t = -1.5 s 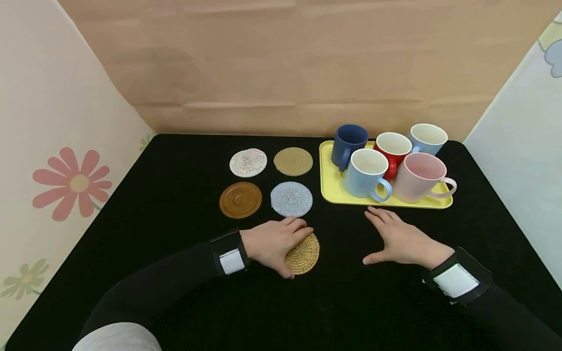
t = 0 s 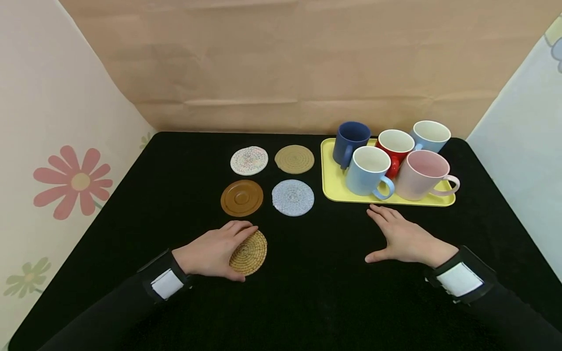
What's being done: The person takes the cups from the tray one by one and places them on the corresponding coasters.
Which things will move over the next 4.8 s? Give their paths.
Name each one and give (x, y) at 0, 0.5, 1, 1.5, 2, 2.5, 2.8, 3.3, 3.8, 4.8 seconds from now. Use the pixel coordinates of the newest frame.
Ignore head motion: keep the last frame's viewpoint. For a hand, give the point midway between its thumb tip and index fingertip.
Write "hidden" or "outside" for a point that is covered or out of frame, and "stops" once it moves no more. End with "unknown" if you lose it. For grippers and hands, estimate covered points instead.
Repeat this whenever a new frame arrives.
woven rattan coaster: (246, 252) (236, 253) (235, 253) stops
left hand: (254, 256) (245, 255) (243, 256) (242, 256) (242, 256) (242, 256) (243, 255) (261, 233) (293, 211) (300, 201)

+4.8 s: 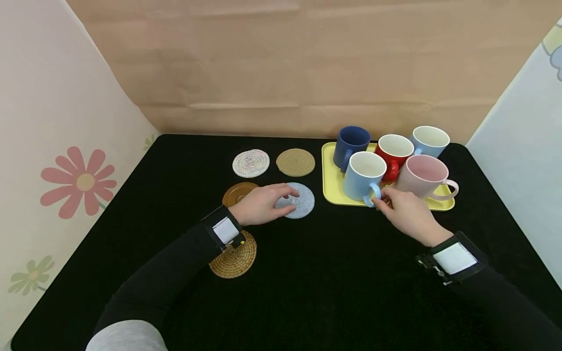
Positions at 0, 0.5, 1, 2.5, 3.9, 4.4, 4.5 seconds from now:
light blue mug: (364, 175) (355, 179) (352, 179) (353, 179) (343, 176) (308, 166) (298, 163)
left hand: (301, 203) (297, 205) (305, 198) (350, 194) (336, 191) (302, 183) (293, 180)
right hand: (383, 203) (350, 209) (352, 210) (383, 211) stops

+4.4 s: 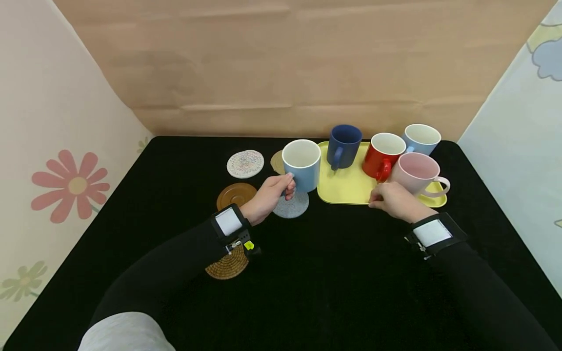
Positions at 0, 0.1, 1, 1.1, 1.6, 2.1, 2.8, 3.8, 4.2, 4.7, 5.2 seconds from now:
light blue mug: (301, 166) (291, 163) (248, 152) (246, 151) (239, 149) stops
left hand: (295, 183) (286, 180) (249, 162) (246, 159) (241, 157) (240, 158) (242, 160) (244, 164) (240, 167) (267, 189) (317, 208)

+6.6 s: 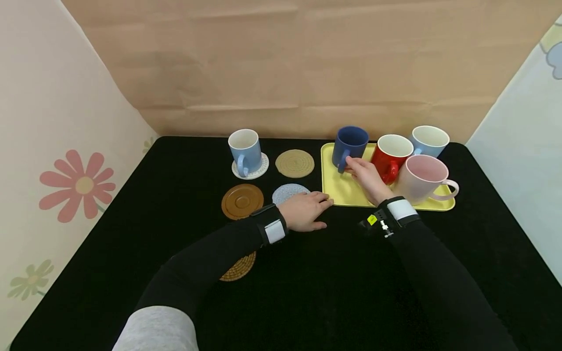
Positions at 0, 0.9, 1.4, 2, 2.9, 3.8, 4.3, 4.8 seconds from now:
dark blue mug: (350, 147) (348, 159) (348, 159) (349, 160) (318, 143) (296, 147) stops
left hand: (335, 216) (334, 216) (313, 209) (276, 208) (277, 209) unknown
right hand: (352, 158) (357, 169) (357, 171) (356, 170) (323, 155) (298, 157) (293, 161) (291, 169)

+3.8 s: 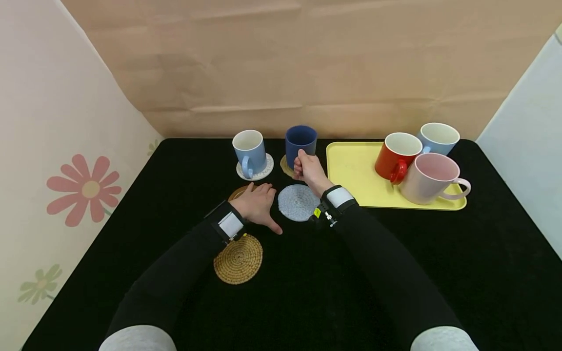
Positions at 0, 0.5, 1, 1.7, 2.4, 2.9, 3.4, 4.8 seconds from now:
right hand: (303, 157) (299, 161) (296, 169) (294, 169) (307, 170) (341, 183) (376, 200) (396, 178)

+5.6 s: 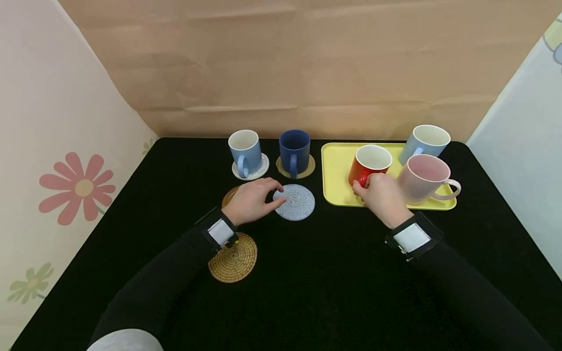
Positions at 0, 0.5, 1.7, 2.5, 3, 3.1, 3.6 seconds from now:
red mug: (370, 168) (358, 171) (358, 172) (358, 171) (356, 172) (354, 172) (349, 176)
left hand: (288, 197) (289, 195) (362, 186) (362, 187) (358, 190) (357, 191) (347, 196)
right hand: (368, 191) (356, 195) (381, 209) stops

